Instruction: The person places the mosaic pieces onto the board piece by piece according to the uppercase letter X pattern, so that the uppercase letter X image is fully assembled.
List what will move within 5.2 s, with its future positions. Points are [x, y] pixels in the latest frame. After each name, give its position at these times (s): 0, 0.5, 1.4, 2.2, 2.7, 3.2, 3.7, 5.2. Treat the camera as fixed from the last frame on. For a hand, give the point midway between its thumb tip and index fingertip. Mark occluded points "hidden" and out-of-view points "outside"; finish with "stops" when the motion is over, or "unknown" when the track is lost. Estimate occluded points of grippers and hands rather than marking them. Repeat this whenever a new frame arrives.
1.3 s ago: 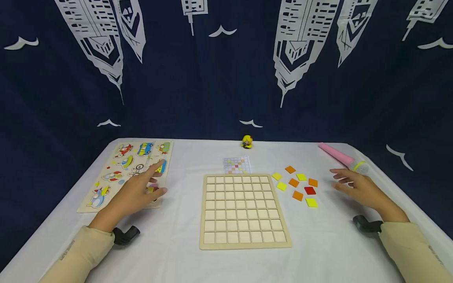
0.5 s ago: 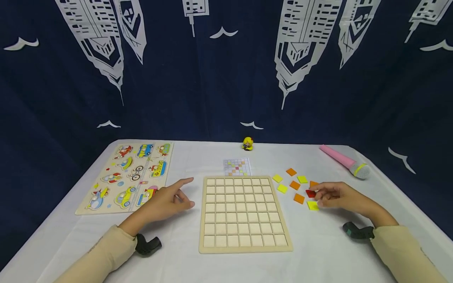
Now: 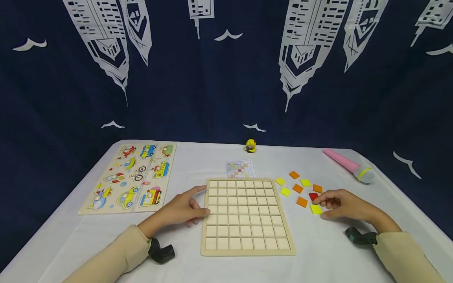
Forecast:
yellow square mosaic tile: [316, 209] [317, 209] [286, 197] [262, 188] [251, 182] [240, 182] [231, 186] [222, 188]
right hand: [322, 210] [323, 210] [293, 199] [269, 189] [258, 185] [246, 183] [236, 185] [233, 189]

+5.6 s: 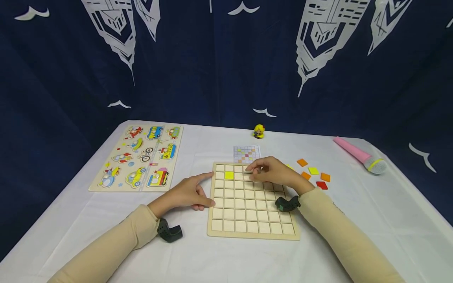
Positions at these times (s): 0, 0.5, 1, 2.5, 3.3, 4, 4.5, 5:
orange square mosaic tile: [310, 190] [310, 190] [310, 190] [310, 190] [310, 192] [303, 185] [291, 183] [280, 178]
right hand: [253, 175] [272, 171] [294, 174] [316, 188] [315, 192] [311, 187] [299, 185] [288, 181]

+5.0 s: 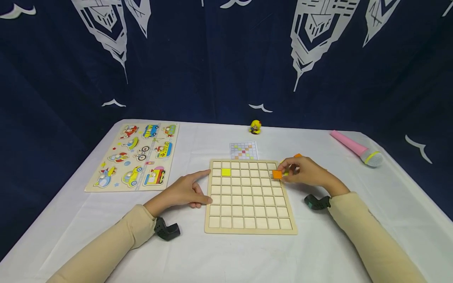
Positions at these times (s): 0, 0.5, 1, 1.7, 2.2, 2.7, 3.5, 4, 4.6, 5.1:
orange square mosaic tile: [277, 174] [269, 174] [265, 173] stops
yellow square mosaic tile: [289, 174] [289, 174] [289, 174] [289, 174] [289, 174] [289, 174] [287, 174] [281, 173] [263, 175] [251, 175]
right hand: [285, 177] [277, 175] [272, 175] [273, 172] [286, 166] [295, 172] [295, 176] [288, 175] [271, 178] [259, 178]

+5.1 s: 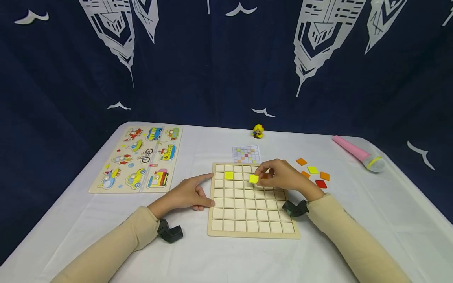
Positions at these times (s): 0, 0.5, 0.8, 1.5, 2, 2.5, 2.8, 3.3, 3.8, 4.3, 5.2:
yellow square mosaic tile: [253, 178] [243, 182] [240, 184] stops
orange square mosaic tile: [306, 175] [306, 175] [306, 175] [306, 175] [306, 175] [306, 175] [306, 175] [306, 175] [304, 175] [301, 171] [278, 175]
right hand: [262, 181] [251, 184] [248, 186] [251, 184] [270, 171] [295, 164] [307, 164] [311, 173] [310, 175] [308, 173] [285, 178]

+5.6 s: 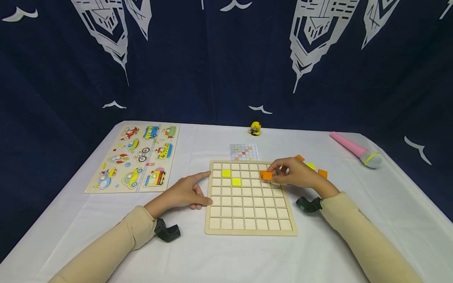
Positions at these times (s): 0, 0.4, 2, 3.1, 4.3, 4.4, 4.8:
orange square mosaic tile: [268, 175] [261, 179] [256, 183] stops
red square mosaic tile: [318, 182] [318, 182] [318, 182] [318, 182] [314, 179] [312, 178] [305, 177]
right hand: [275, 178] [269, 181] [285, 170] [327, 177] [322, 179] [320, 179] [313, 179]

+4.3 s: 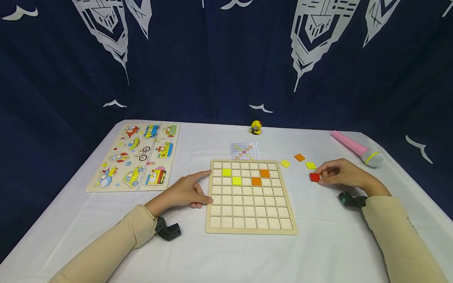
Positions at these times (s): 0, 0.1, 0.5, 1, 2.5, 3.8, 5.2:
red square mosaic tile: [315, 178] [313, 177] [306, 176] [295, 178] [262, 182] [247, 188] [247, 190]
right hand: [322, 178] [320, 178] [314, 178] [304, 180] [272, 183] [256, 191] [292, 156]

